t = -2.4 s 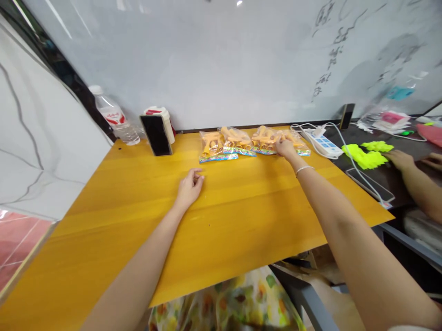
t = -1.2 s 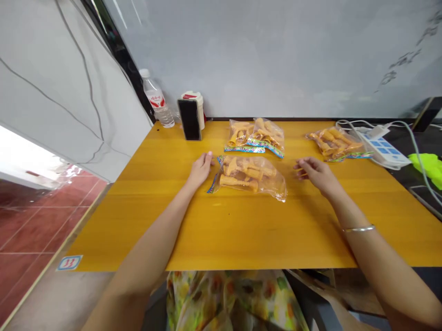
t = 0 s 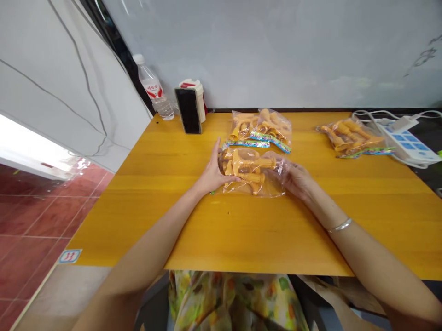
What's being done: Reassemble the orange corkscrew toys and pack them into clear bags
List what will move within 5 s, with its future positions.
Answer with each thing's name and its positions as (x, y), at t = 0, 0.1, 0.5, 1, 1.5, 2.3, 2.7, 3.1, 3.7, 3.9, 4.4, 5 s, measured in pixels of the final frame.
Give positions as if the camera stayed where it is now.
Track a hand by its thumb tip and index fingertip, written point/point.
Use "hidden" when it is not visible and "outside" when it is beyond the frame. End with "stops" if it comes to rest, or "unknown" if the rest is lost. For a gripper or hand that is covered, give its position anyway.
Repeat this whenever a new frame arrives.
clear plastic bag with colorful header: (251, 172) (252, 172) (250, 173) (250, 176) (251, 177) (249, 175) (249, 176) (250, 177) (251, 177) (249, 175) (215, 162) (194, 140)
orange T-handle corkscrew: hidden hidden hidden hidden hidden hidden hidden hidden hidden (244, 176) (251, 171) (252, 195)
orange corkscrew sleeve cap: hidden hidden hidden hidden hidden hidden hidden hidden hidden (233, 163) (243, 156) (244, 156)
orange corkscrew sleeve cap: hidden hidden hidden hidden hidden hidden hidden hidden hidden hidden (270, 175) (276, 185)
orange corkscrew sleeve cap: hidden hidden hidden hidden hidden hidden hidden hidden hidden (263, 192) (274, 200) (274, 200)
left hand: (241, 178)/(217, 138) (242, 179)/(216, 137) (243, 174)/(219, 140) (242, 175)/(234, 149) (240, 173)/(233, 148) (223, 152)/(229, 152) (226, 153)/(232, 154) (221, 149)/(229, 151) (221, 150)/(220, 159) (217, 148)/(214, 156) (180, 136)/(178, 144) (159, 143)/(163, 143)
right hand: (278, 160)/(270, 160) (278, 159)/(268, 161) (273, 164)/(263, 163) (264, 174)/(257, 163) (264, 175)/(258, 160) (258, 177)/(257, 159) (259, 173)/(254, 163) (261, 170)/(255, 163) (264, 168)/(262, 164) (263, 168)/(262, 163) (271, 163)/(270, 156) (271, 162)/(272, 154)

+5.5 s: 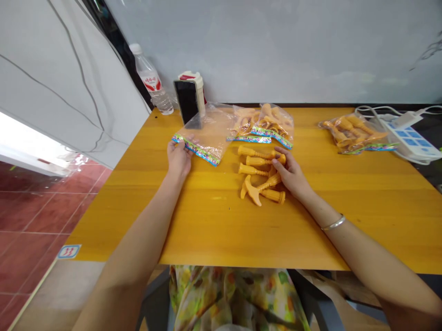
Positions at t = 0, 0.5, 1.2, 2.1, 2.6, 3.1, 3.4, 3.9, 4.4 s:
clear plastic bag with colorful header: (206, 134) (206, 134) (207, 135) (209, 134) (223, 96) (216, 77) (215, 84) stops
orange T-handle corkscrew: (276, 161) (275, 163) (275, 163) (275, 163) (260, 178) stops
orange corkscrew sleeve cap: (253, 161) (253, 161) (254, 161) (255, 162) (240, 173) stops
left hand: (184, 139)/(182, 137) (187, 140)/(184, 139) (186, 140)/(183, 139) (189, 138)/(186, 139) (202, 118)/(198, 117) (216, 115)/(215, 115) (216, 130)/(216, 131) (227, 151)/(226, 149) (234, 156)/(231, 155)
right hand: (272, 159)/(273, 149) (271, 160)/(272, 149) (271, 160)/(271, 149) (271, 161)/(274, 148) (284, 153)/(282, 146) (284, 152)/(282, 148) (283, 152)/(280, 149) (271, 160)/(268, 156) (266, 165)/(261, 161)

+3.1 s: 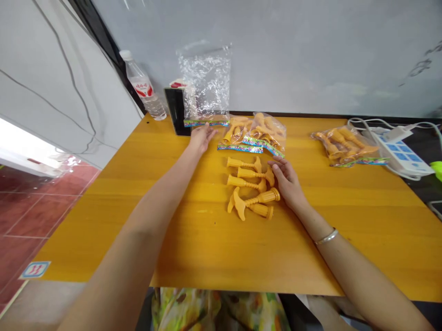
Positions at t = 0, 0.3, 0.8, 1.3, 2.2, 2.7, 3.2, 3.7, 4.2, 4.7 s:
orange T-handle corkscrew: (254, 165) (254, 165) (253, 171) (248, 169) (249, 173) (257, 173) (250, 229) (270, 181) (262, 175) (259, 180)
orange T-handle corkscrew: (267, 175) (267, 175) (267, 175) (267, 175) (267, 175) (267, 175) (267, 175) (267, 175) (267, 175) (248, 186)
orange corkscrew sleeve cap: (234, 163) (234, 163) (231, 164) (227, 162) (228, 164) (234, 168) (201, 193) (197, 167) (188, 172) (188, 172)
orange corkscrew sleeve cap: (245, 173) (245, 173) (245, 173) (245, 173) (245, 173) (245, 173) (245, 173) (245, 173) (245, 173) (222, 180)
left hand: (207, 122)/(207, 123) (207, 138)/(207, 139) (217, 161)/(215, 159) (223, 167)/(221, 165) (232, 174)/(229, 176) (236, 172)/(242, 165) (211, 194)/(210, 192) (203, 170)/(206, 163) (222, 178)/(225, 166) (225, 180)/(232, 174)
right hand: (273, 165)/(272, 160) (272, 165)/(270, 160) (260, 173)/(258, 168) (253, 178)/(251, 172) (258, 174)/(256, 170) (267, 168)/(262, 164) (256, 216)/(255, 215) (265, 180)/(266, 177) (268, 180)/(265, 174) (268, 176)/(264, 170)

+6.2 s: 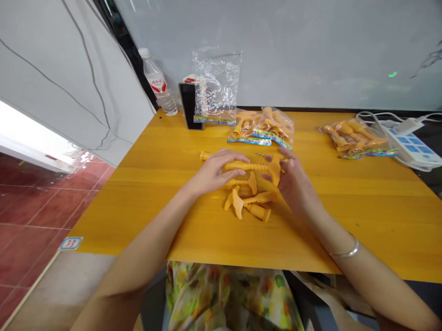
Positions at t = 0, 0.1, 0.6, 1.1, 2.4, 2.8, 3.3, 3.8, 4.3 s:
orange T-handle corkscrew: (271, 168) (271, 172) (296, 156) (283, 161) (280, 170) stops
orange T-handle corkscrew: (249, 182) (249, 182) (249, 182) (249, 182) (267, 179) (288, 158) (294, 154) (290, 154) (283, 158)
orange corkscrew sleeve cap: (235, 166) (244, 169) (198, 141) (212, 160) (214, 170) stops
orange corkscrew sleeve cap: (230, 182) (230, 182) (230, 182) (230, 182) (242, 175) (207, 147) (210, 155) (211, 153) (213, 151)
left hand: (247, 171)/(249, 163) (249, 173)/(252, 168) (208, 142)/(207, 139) (214, 164)/(216, 159) (247, 181)/(248, 174) (218, 149)/(218, 146) (219, 172)/(220, 168) (225, 171)/(226, 160) (245, 204)/(245, 188)

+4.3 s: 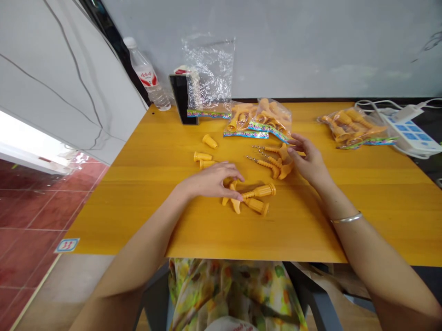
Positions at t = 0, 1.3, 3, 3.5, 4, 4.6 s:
orange T-handle corkscrew: (237, 197) (256, 176) (308, 146) (288, 149) stops
orange T-handle corkscrew: (227, 197) (227, 197) (227, 197) (227, 197) (227, 197) (245, 196)
orange corkscrew sleeve cap: (267, 190) (264, 223) hidden (186, 158) stops
left hand: (243, 199)/(243, 183) (263, 196)/(269, 196) unknown
right hand: (287, 149)/(289, 135) (259, 179)/(248, 174) (301, 139)/(303, 139) (292, 147)/(297, 135) (271, 164)/(269, 151) (287, 151)/(284, 142)

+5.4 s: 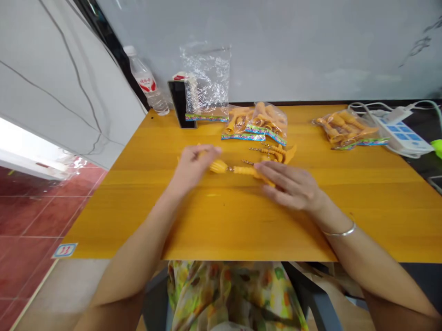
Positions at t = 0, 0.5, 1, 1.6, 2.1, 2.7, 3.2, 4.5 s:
orange T-handle corkscrew: (267, 170) (267, 170) (267, 170) (267, 170) (256, 171) (263, 174) (262, 174) (255, 175)
orange T-handle corkscrew: (254, 172) (302, 147) (286, 151) (276, 144) stops
orange corkscrew sleeve cap: (218, 166) (211, 176) (208, 173) stops
left hand: (210, 142)/(201, 157) (214, 179)/(212, 174) (211, 178)/(211, 172) (211, 169)/(209, 162) (197, 158)/(195, 152) (197, 158)/(195, 152) (198, 159)/(196, 152) (193, 156)/(190, 152)
right hand: (269, 187)/(269, 194) (294, 145)/(300, 138) (284, 155)/(284, 149) (263, 167)/(259, 160) (258, 180)/(258, 182) (271, 164)/(266, 160) (270, 163)/(264, 164) (255, 186)/(254, 179)

